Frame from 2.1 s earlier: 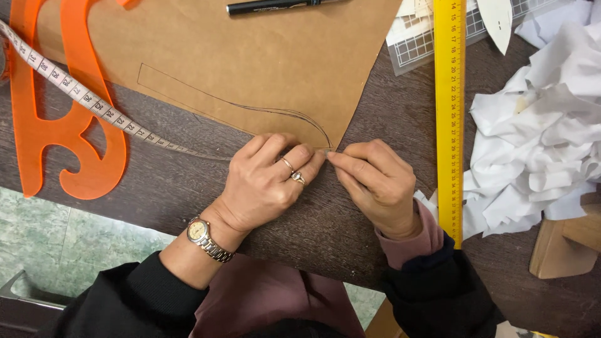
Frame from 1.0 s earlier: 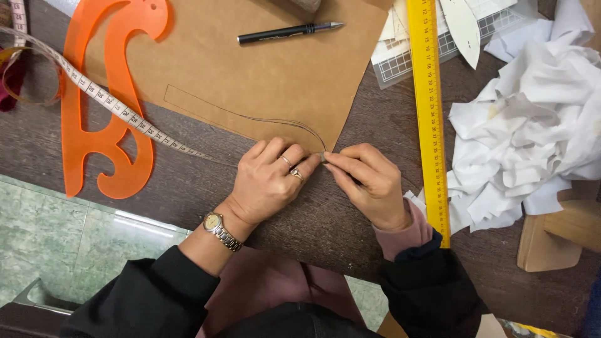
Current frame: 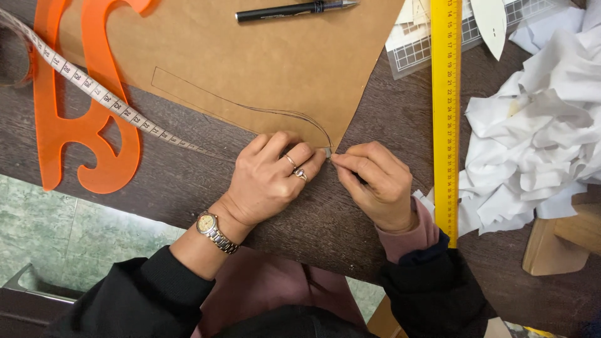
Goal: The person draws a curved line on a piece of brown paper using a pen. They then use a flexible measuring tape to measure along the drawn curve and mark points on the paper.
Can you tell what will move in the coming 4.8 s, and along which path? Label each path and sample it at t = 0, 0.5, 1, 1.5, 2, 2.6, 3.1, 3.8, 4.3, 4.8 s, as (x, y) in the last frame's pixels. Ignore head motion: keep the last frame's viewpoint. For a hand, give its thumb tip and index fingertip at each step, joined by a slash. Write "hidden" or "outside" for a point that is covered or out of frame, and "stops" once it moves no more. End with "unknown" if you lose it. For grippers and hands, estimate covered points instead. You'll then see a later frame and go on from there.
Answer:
white flexible measuring tape: (119, 107) (129, 111) (131, 112) (132, 112) (133, 112) (132, 113) (133, 112) (131, 112) stops
left hand: (319, 157)/(319, 159) (321, 157)/(320, 157) (317, 156)/(320, 157) (319, 158)/(321, 157) (322, 156)/(321, 157) (321, 156)/(320, 157) (321, 156)/(322, 155) (319, 154)/(320, 153) (298, 147)/(299, 147) (302, 147)/(301, 148)

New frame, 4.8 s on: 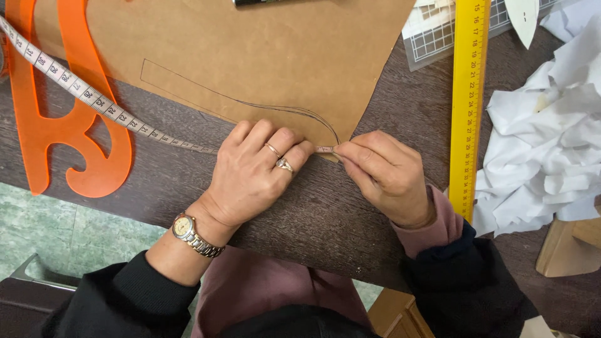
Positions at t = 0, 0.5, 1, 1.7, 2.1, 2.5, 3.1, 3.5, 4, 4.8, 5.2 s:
left hand: (306, 149)/(305, 148) (302, 145)/(302, 149) (306, 145)/(306, 148) (306, 147)/(308, 148) (307, 146)/(310, 147) (307, 143)/(311, 146) (307, 148)/(315, 141) stops

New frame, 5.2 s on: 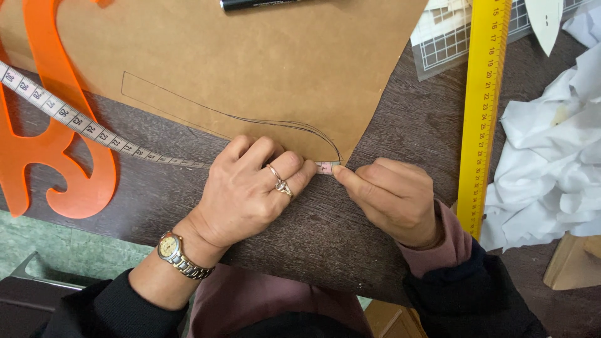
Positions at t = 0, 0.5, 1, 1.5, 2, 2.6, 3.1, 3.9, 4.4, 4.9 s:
left hand: (306, 166)/(314, 160) (306, 169)/(313, 157) (306, 168)/(313, 157) (308, 164)/(312, 155) (308, 161)/(314, 156) (308, 161)/(312, 154) (293, 163)/(298, 158) (284, 159)/(298, 154) stops
right hand: (343, 179)/(335, 170) (345, 171)/(333, 164) (345, 171)/(335, 163) (342, 169)/(335, 164) (322, 168)/(325, 162) (321, 164)/(325, 165) stops

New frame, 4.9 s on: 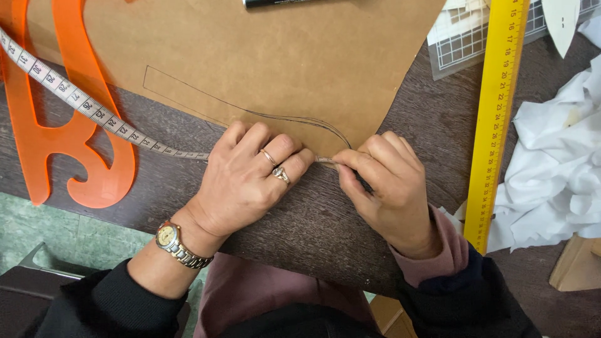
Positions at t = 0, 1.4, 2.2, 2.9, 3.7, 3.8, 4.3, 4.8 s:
white flexible measuring tape: (112, 124) (112, 124) (113, 126) (111, 127) (100, 119) stops
left hand: (298, 157)/(311, 149) (304, 153)/(312, 152) (309, 147)/(313, 150) (307, 150)/(311, 149) (287, 151)/(296, 149) (288, 153)/(296, 150) (284, 148)/(285, 151) (287, 153)/(289, 151)
right hand: (338, 159)/(335, 158) (337, 159)/(337, 160) (337, 160)/(337, 160) (321, 160)/(324, 162) stops

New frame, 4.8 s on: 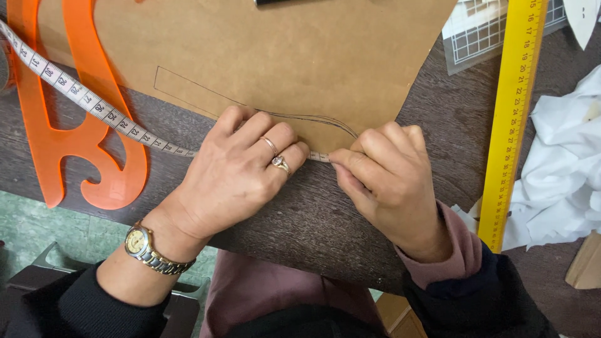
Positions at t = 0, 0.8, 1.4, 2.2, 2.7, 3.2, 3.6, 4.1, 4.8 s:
left hand: (298, 151)/(300, 149) (302, 148)/(308, 146) (303, 147)/(306, 144) (301, 143)/(298, 150) (277, 140)/(285, 140) (279, 144)/(287, 139) stops
right hand: (333, 159)/(331, 160) (333, 156)/(331, 159) (330, 157)/(331, 159) (320, 151)/(319, 154) (318, 152)/(315, 158) (318, 152)/(314, 154) (317, 154)/(313, 155) (317, 153)/(313, 155) (300, 159)/(305, 151)

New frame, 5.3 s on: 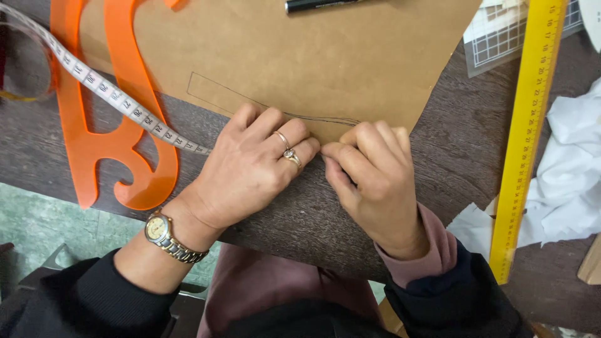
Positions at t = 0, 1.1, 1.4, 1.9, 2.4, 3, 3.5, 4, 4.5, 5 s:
white flexible measuring tape: (138, 113) (113, 82) (115, 81) (114, 82) (113, 80) stops
left hand: (309, 141)/(311, 142) (287, 133)/(294, 133) (285, 133)/(292, 133) (285, 136)/(293, 133) (284, 135)/(293, 133) (283, 134)/(294, 132) (287, 135)/(293, 133) (290, 130)/(291, 133) (257, 128)/(265, 127) (260, 122)/(270, 120)
right hand: (328, 149)/(328, 152) (327, 149)/(325, 148) (327, 149)/(325, 149) (327, 149)/(325, 149) (326, 148)/(325, 149) (326, 147)/(324, 149) (325, 149)/(324, 151) (307, 139)/(308, 144) stops

